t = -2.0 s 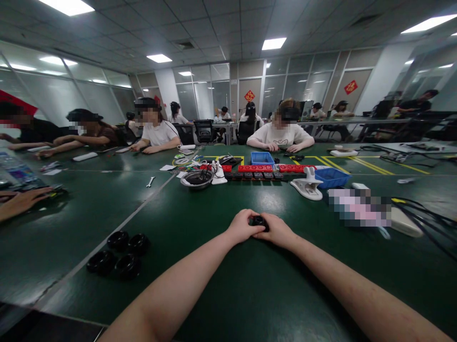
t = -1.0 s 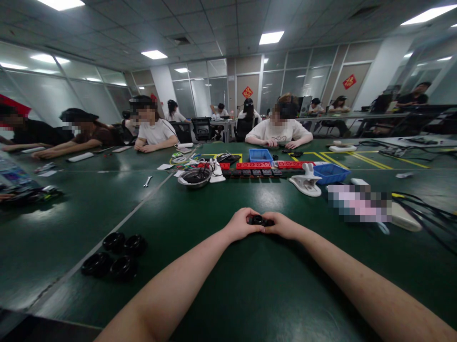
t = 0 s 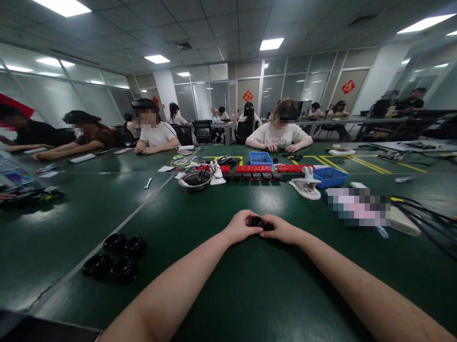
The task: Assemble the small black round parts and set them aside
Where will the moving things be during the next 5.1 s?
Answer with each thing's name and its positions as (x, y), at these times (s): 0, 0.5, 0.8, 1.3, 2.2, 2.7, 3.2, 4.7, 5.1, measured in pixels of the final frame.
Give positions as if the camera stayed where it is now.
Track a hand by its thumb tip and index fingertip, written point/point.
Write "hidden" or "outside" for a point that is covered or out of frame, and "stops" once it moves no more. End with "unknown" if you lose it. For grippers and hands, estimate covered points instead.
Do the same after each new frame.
right hand: (261, 235)/(255, 227) (261, 233)/(257, 226) (261, 233)/(258, 227) (256, 228)/(262, 224) (260, 233)/(257, 228) (257, 233)/(261, 227) (259, 235)/(257, 228) (256, 227)/(260, 222) (262, 233)/(254, 223)

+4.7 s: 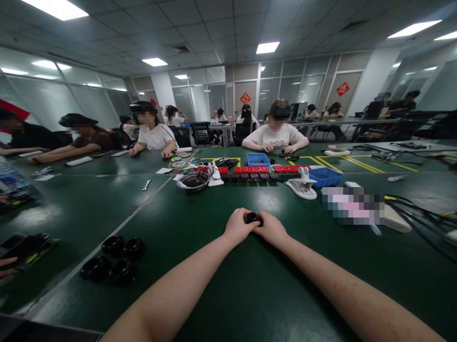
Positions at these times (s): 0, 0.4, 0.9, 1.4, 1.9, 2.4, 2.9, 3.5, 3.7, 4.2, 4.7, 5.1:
right hand: (254, 227)/(257, 222) (259, 232)/(252, 223) (258, 232)/(254, 226) (253, 228)/(258, 223) (259, 234)/(253, 227) (258, 235)/(258, 229) (252, 231)/(256, 223) (259, 234)/(253, 227) (259, 234)/(253, 227) (258, 234)/(254, 227) (254, 231)/(258, 225) (257, 234)/(252, 225)

